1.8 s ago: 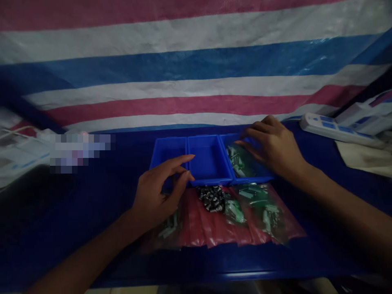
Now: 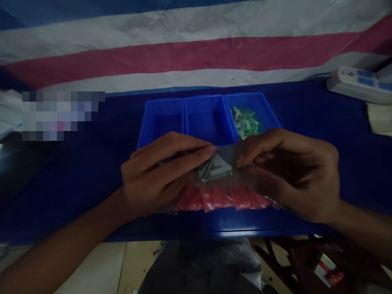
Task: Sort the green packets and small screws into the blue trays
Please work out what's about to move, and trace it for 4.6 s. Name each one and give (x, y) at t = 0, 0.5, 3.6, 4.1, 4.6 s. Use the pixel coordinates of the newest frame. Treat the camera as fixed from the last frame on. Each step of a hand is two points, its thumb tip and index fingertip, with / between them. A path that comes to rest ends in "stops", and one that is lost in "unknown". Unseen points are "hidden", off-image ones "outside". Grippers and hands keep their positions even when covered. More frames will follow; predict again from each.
green packet of small parts: (217, 167) (215, 167) (225, 151) (237, 142) (211, 145)
left hand: (200, 164)/(224, 160) (209, 155)/(210, 168) (202, 152)/(208, 138) (203, 155)/(225, 150) (191, 139)/(193, 129)

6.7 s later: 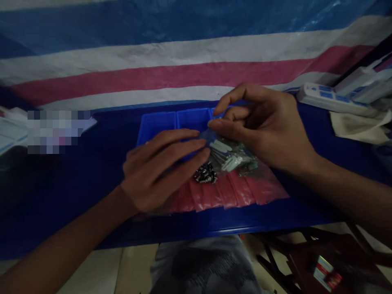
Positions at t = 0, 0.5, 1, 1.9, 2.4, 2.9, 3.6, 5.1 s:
green packet of small parts: (232, 156) (213, 140) (232, 110) (229, 129) (229, 130) (232, 131) hidden hidden
green packet of small parts: (250, 167) (250, 167) (250, 167) (250, 167) (250, 167) (237, 166) (212, 165) (228, 128)
green packet of small parts: (160, 196) (160, 196) (160, 196) (160, 196) (160, 196) (160, 196) hidden (160, 218)
left hand: (199, 159)/(216, 157) (202, 145)/(198, 146) (187, 139)/(192, 141) (180, 141)/(187, 141) (183, 137)/(189, 139) (192, 155)/(193, 147) (194, 156)/(216, 146) (126, 230)/(165, 212)
right hand: (206, 124)/(217, 122) (235, 140)/(221, 143) (244, 106)/(245, 96) (228, 128)/(226, 119) (224, 135)/(226, 127) (250, 169)/(224, 168) (223, 157)/(202, 145) (226, 151)/(214, 154)

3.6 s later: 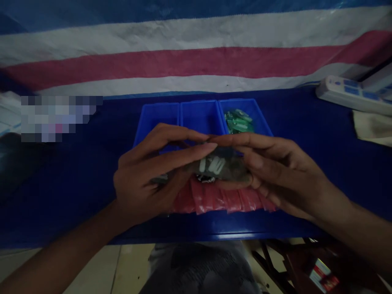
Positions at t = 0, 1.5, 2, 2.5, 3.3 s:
green packet of small parts: (219, 166) (242, 123) hidden hidden hidden
green packet of small parts: hidden (157, 221) (242, 163) (240, 134) (245, 118)
green packet of small parts: hidden (159, 181) hidden hidden (218, 163)
left hand: (199, 155)/(228, 145) (121, 230)/(163, 214) (226, 144)/(228, 131) (192, 143)/(207, 142) (212, 146)/(213, 124)
right hand: (234, 158)/(209, 142) (236, 150)/(223, 153) (247, 148)/(228, 156) (244, 137)/(242, 122) (242, 165)/(222, 154)

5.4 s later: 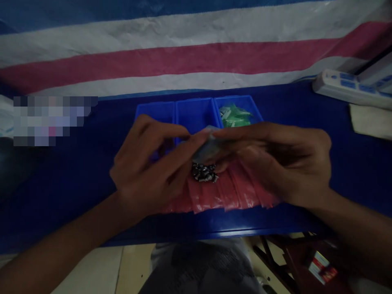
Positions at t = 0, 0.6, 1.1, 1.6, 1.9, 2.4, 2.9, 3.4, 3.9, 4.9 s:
green packet of small parts: (209, 147) (208, 174) (245, 119) stops
small dark screw: hidden hidden hidden hidden hidden (213, 165) (181, 119) stops
small dark screw: hidden hidden hidden hidden hidden hidden hidden (210, 167) (207, 127) (186, 121)
left hand: (193, 145)/(207, 134) (196, 154)/(205, 174) (171, 138)/(179, 133) (180, 154)/(188, 142) (181, 152)/(189, 147) (183, 154)/(188, 149) (184, 152)/(188, 148) (184, 151)/(189, 151) stops
right hand: (227, 150)/(218, 129) (207, 170)/(216, 171) (248, 108)/(243, 110) (222, 168)/(213, 171) (216, 179)/(206, 181) (209, 170)/(208, 171) (209, 174)/(199, 177) (212, 167)/(205, 170) (220, 157)/(208, 119) (213, 171)/(206, 174)

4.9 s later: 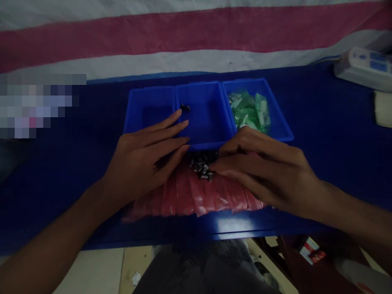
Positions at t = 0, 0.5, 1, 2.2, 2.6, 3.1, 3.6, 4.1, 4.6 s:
small dark screw: hidden hidden hidden hidden hidden (214, 165) (222, 154) (189, 111) (189, 111)
right hand: (221, 172)/(212, 175) (223, 172)/(228, 179) (232, 156)/(212, 147) (211, 177)/(199, 180) (209, 175)/(204, 175) (224, 166)/(211, 173) (229, 147)/(222, 160) (214, 177)/(207, 178) (219, 173)/(205, 181)

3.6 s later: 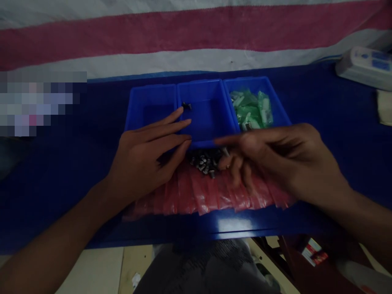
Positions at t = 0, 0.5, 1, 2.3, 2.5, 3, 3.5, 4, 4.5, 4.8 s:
small dark screw: (225, 152) (191, 109) (191, 109) (191, 109) (191, 109) (191, 109) (191, 109) (191, 109) hidden hidden
small dark screw: hidden hidden (205, 164) (204, 118) stops
small dark screw: hidden hidden hidden hidden hidden (223, 172) (230, 167) (189, 110) stops
right hand: (233, 144)/(225, 157) (217, 176)/(209, 177) (221, 171)/(207, 179) (220, 174)/(206, 170) (219, 173)/(209, 172) (222, 176)/(225, 177) (223, 177)/(224, 162) (216, 171)/(208, 175) (219, 163)/(215, 174) (221, 167)/(216, 174)

